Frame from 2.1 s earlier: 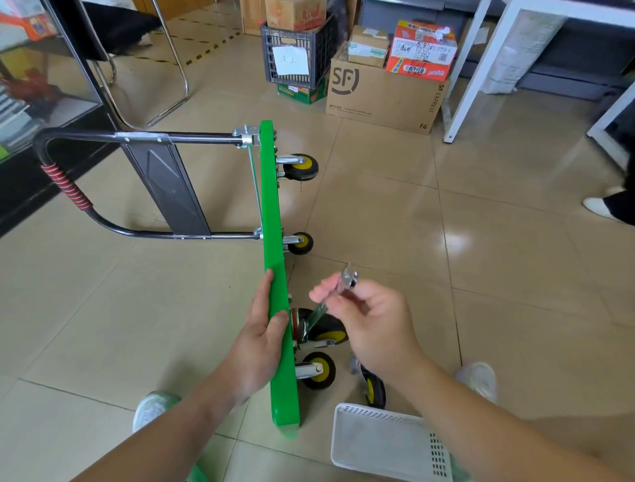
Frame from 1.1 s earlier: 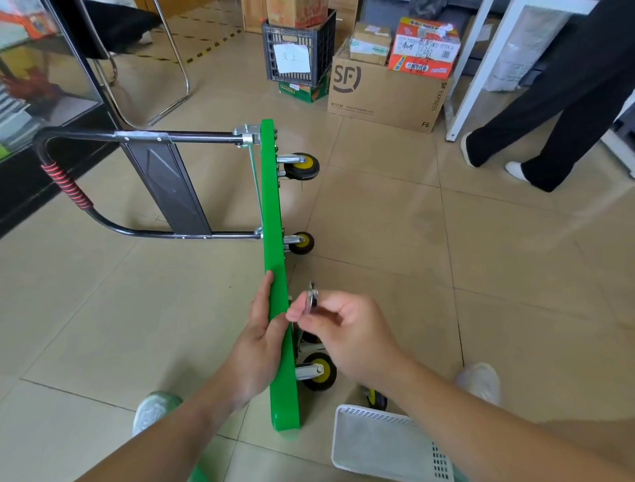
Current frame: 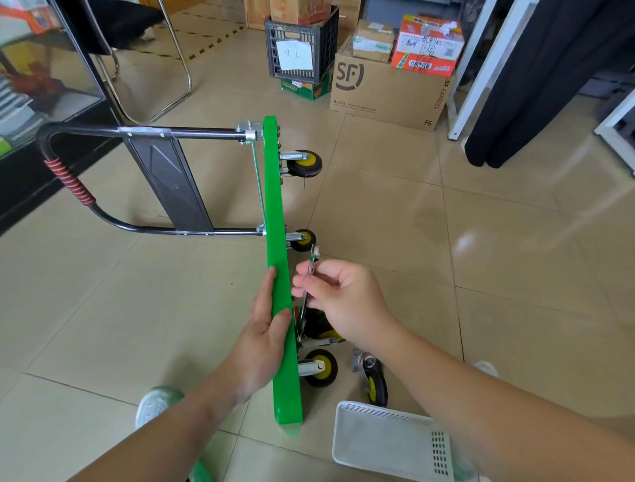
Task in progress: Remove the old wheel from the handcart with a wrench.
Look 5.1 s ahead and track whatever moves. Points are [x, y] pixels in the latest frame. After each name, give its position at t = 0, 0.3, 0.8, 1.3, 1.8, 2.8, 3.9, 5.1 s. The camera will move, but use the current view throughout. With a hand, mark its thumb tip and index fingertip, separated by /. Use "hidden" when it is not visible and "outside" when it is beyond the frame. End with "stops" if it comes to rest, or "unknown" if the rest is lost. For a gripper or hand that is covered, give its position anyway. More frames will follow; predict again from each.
silver open-end wrench: [307, 293] [309, 301] [319, 368] [351, 332] [385, 346] [353, 373] [330, 373] [314, 381]
right hand: [301, 277]/[297, 267] [305, 307]/[294, 301] [328, 357]/[304, 348] [352, 338]/[343, 327] [373, 353]/[388, 365] [379, 381]/[365, 373] [343, 387]/[339, 382] [321, 395]/[312, 406]

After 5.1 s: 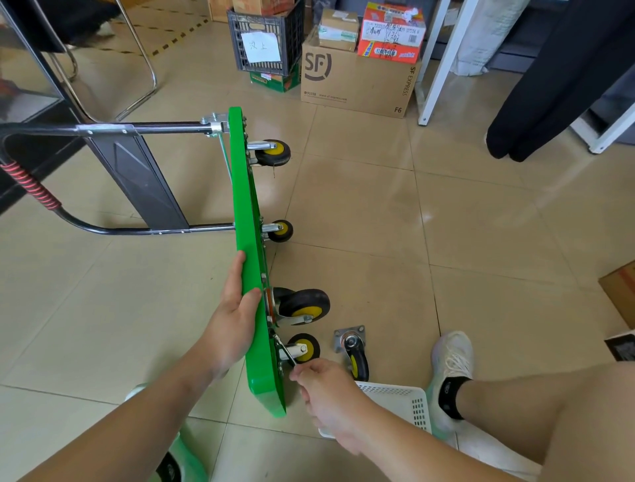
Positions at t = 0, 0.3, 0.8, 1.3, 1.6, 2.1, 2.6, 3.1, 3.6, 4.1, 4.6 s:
silver open-end wrench: [289, 356] [286, 356] [285, 387] stops
left hand: [257, 288]/[245, 245] [254, 287]/[242, 248] [254, 305]/[239, 264] [253, 306]/[238, 265] [255, 305]/[239, 264] stops
right hand: [296, 367]/[288, 379] [292, 368]/[284, 378] [271, 385]/[266, 390] [272, 421]/[252, 391] [268, 414]/[255, 393] [270, 413]/[258, 380] [270, 410]/[256, 382] [272, 409]/[258, 380] [274, 406]/[264, 373] [278, 408]/[269, 372] [281, 404]/[271, 368]

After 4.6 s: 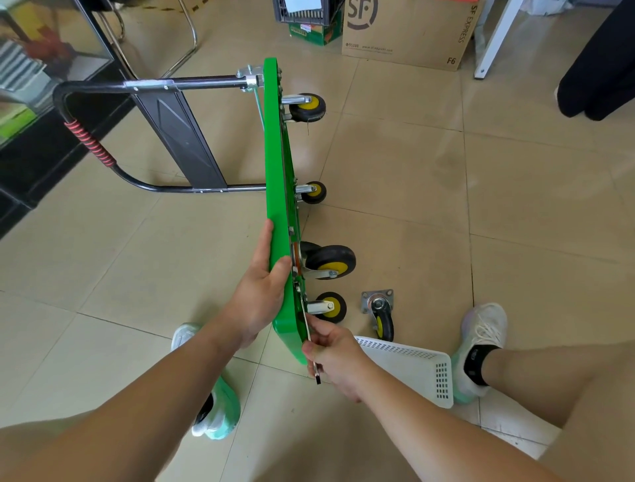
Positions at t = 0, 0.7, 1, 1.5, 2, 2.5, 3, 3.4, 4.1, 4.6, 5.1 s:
silver open-end wrench: [310, 336] [322, 332] [323, 333] [318, 333] [311, 329] [305, 321] [305, 320] [305, 320] [310, 324] [314, 338] [311, 329]
right hand: [306, 347]/[297, 314] [318, 339]/[306, 319] [320, 350]/[311, 329] [306, 342]/[298, 335] [302, 335]/[298, 329] [297, 330]/[283, 324] [296, 330]/[282, 320] [295, 333]/[281, 320] [304, 346]/[298, 313] [304, 352]/[294, 334] [300, 337]/[292, 329]

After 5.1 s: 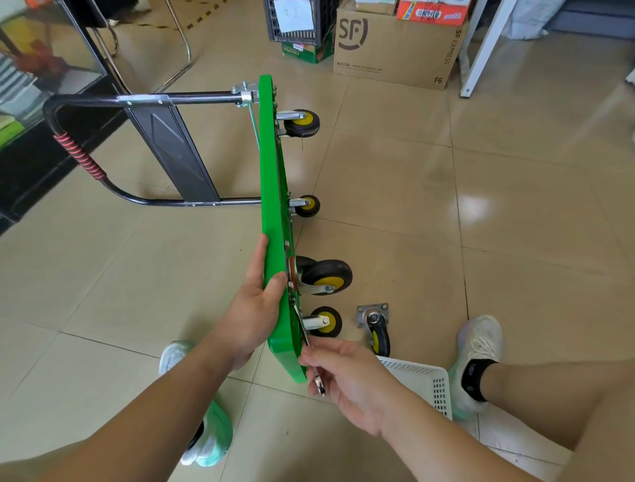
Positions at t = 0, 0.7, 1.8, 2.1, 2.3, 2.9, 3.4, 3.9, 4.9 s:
silver open-end wrench: [309, 348] [306, 355] [309, 357] [306, 351] [305, 356] [305, 333] [319, 359] [312, 351] [319, 345]
right hand: [298, 357]/[289, 348] [298, 371]/[289, 342] [301, 368]/[290, 350] [299, 361]/[287, 350] [296, 367]/[284, 353] [303, 353]/[293, 333] [313, 372]/[304, 354] [304, 353]/[295, 351] [317, 362]/[309, 341]

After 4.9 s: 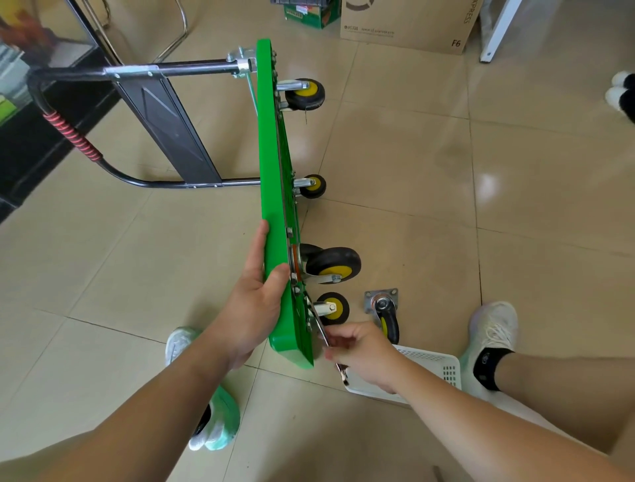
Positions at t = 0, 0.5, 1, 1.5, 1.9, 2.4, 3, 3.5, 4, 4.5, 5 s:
silver open-end wrench: [324, 338] [316, 345] [315, 339] [322, 334] [316, 349] [312, 339] [323, 345] [312, 344] [305, 316] [325, 350] [319, 354]
right hand: [322, 355]/[314, 335] [306, 348]/[300, 342] [311, 352]/[304, 331] [321, 350]/[313, 328] [309, 357]/[301, 346] [305, 351]/[299, 331] [319, 357]/[309, 338] [305, 349]/[297, 339] [307, 332]/[298, 316] [318, 362]/[309, 342] [312, 357]/[304, 346]

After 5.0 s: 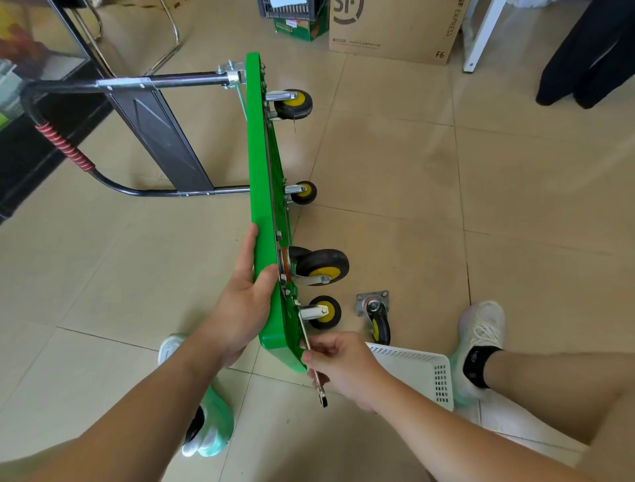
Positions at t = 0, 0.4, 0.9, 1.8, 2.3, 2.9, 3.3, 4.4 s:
silver open-end wrench: [310, 353] [304, 344] [296, 313] [302, 342] [300, 314] [306, 348] [304, 341] [397, 297]
right hand: [303, 357]/[295, 346] [295, 347]/[287, 334] [300, 324]/[290, 309] [297, 346]/[288, 335] [303, 323]/[288, 310] [299, 352]/[290, 344] [298, 344]/[290, 331] [403, 307]/[400, 307]

